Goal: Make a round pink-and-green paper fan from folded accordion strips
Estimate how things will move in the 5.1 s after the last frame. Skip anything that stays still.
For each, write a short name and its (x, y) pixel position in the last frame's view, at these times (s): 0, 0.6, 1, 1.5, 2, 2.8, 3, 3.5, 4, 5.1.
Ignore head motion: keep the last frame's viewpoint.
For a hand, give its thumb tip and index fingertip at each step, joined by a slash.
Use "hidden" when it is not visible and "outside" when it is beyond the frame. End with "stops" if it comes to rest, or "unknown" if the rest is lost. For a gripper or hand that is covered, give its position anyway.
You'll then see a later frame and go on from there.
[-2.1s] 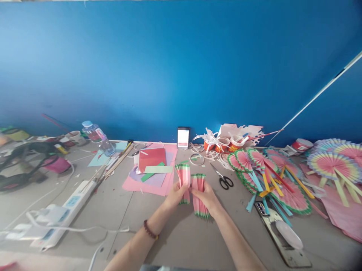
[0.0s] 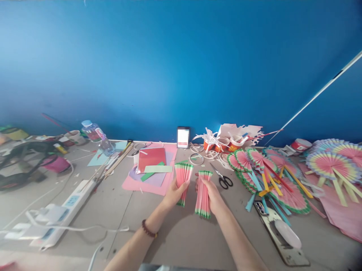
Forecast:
pink-and-green accordion-folded paper strip: (183, 182) (188, 188) (189, 188) (190, 189) (191, 189) (191, 190) (190, 190) (191, 192) (190, 192) (191, 187)
left hand: (188, 180)/(188, 180) (194, 187)/(194, 180) (194, 188)/(195, 184) (195, 189)/(195, 185) (195, 189)/(196, 187) (196, 189)/(197, 189) (196, 189)/(197, 187) (197, 192)/(197, 190) (196, 191)/(197, 190) (197, 190)/(196, 187)
right hand: (201, 177)/(198, 177) (201, 177)/(197, 179) (200, 178)/(197, 180) (200, 179)/(196, 180) (199, 181)/(196, 181) (197, 181)/(195, 182) (197, 181)/(195, 182) (197, 181)/(195, 181) (197, 181)/(194, 182) (195, 183)/(195, 184)

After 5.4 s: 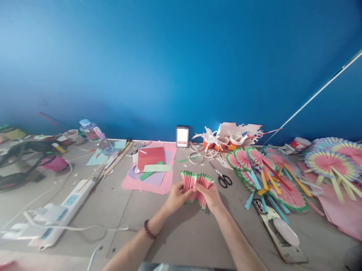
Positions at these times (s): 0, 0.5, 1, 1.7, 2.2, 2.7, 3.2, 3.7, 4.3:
pink-and-green accordion-folded paper strip: (189, 187) (190, 187) (189, 186) (190, 189) (191, 190) (191, 190) (188, 188) (188, 188) (174, 179)
pink-and-green accordion-folded paper strip: (202, 190) (202, 190) (202, 190) (202, 192) (202, 194) (203, 195) (202, 192) (202, 191) (182, 173)
left hand: (195, 189)/(195, 187) (194, 189)/(195, 187) (193, 187)/(195, 185) (195, 190)/(197, 185) (196, 191)/(197, 188) (197, 192)/(197, 186) (195, 189)/(196, 186) (196, 189)/(196, 186) (181, 174)/(180, 172)
right hand: (194, 183)/(194, 184) (197, 182)/(197, 183) (198, 181)/(197, 183) (197, 181)/(198, 181) (199, 178)/(199, 181) (201, 176)/(201, 181) (197, 181)/(195, 180) (195, 182)/(194, 183) (189, 189)/(190, 184)

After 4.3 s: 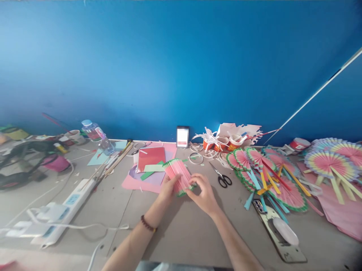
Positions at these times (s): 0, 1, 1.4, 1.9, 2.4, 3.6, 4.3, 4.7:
right hand: (189, 189)/(190, 183) (190, 188)/(185, 188) (189, 186)/(185, 187) (193, 185)/(189, 188) (190, 186)/(186, 188) (190, 183)/(187, 181) stops

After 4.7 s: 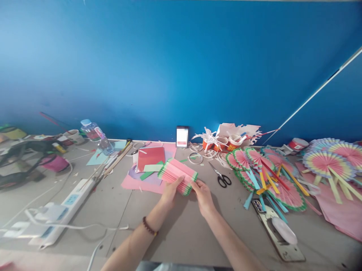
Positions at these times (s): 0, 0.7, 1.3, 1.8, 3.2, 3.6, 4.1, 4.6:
left hand: (183, 176)/(181, 173) (185, 178)/(184, 173) (183, 175)/(181, 174) (185, 177)/(183, 176) (187, 182)/(188, 179) (186, 184)/(189, 183) (185, 178)/(185, 176) (186, 180)/(187, 179)
right hand: (191, 182)/(188, 183) (191, 182)/(188, 180) (192, 182)/(198, 172) (191, 182)/(189, 184) (195, 181)/(192, 185) (196, 180)/(192, 184) (192, 182)/(189, 184) (197, 181)/(193, 182)

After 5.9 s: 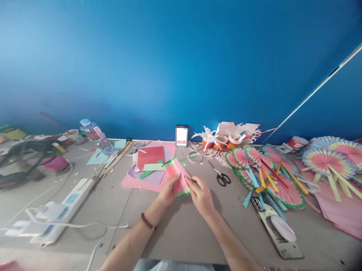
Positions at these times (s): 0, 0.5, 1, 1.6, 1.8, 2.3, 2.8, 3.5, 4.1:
left hand: (181, 174)/(184, 175) (181, 174)/(185, 175) (181, 175)/(182, 174) (181, 175)/(182, 174) (183, 176)/(183, 174) (183, 176)/(183, 175) (183, 175)/(183, 177) (187, 179)/(186, 181) (184, 177)/(185, 177)
right hand: (193, 185)/(184, 176) (195, 184)/(186, 176) (192, 184)/(184, 178) (190, 184)/(184, 178) (191, 182)/(186, 177) (190, 182)/(188, 181) (193, 181)/(189, 180) (194, 182)/(192, 184) (193, 181)/(188, 179)

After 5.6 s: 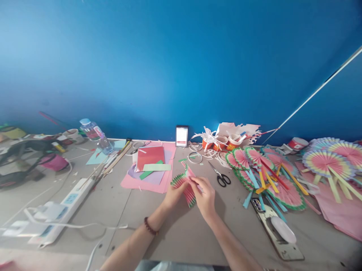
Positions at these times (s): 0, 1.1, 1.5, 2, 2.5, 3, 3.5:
pink-and-green accordion-folded paper strip: (192, 180) (194, 179) (192, 180) (188, 180) (186, 184) (184, 184) (183, 183)
left hand: (189, 181)/(189, 180) (193, 186)/(194, 184) (181, 175)/(183, 174) (183, 175)/(186, 174) (179, 173)/(184, 175) (185, 176)/(184, 180) (181, 174)/(182, 175)
right hand: (194, 182)/(190, 180) (197, 183)/(193, 182) (200, 175)/(200, 166) (192, 182)/(190, 174) (187, 185)/(184, 178) (188, 185)/(186, 182) (191, 188)/(182, 179)

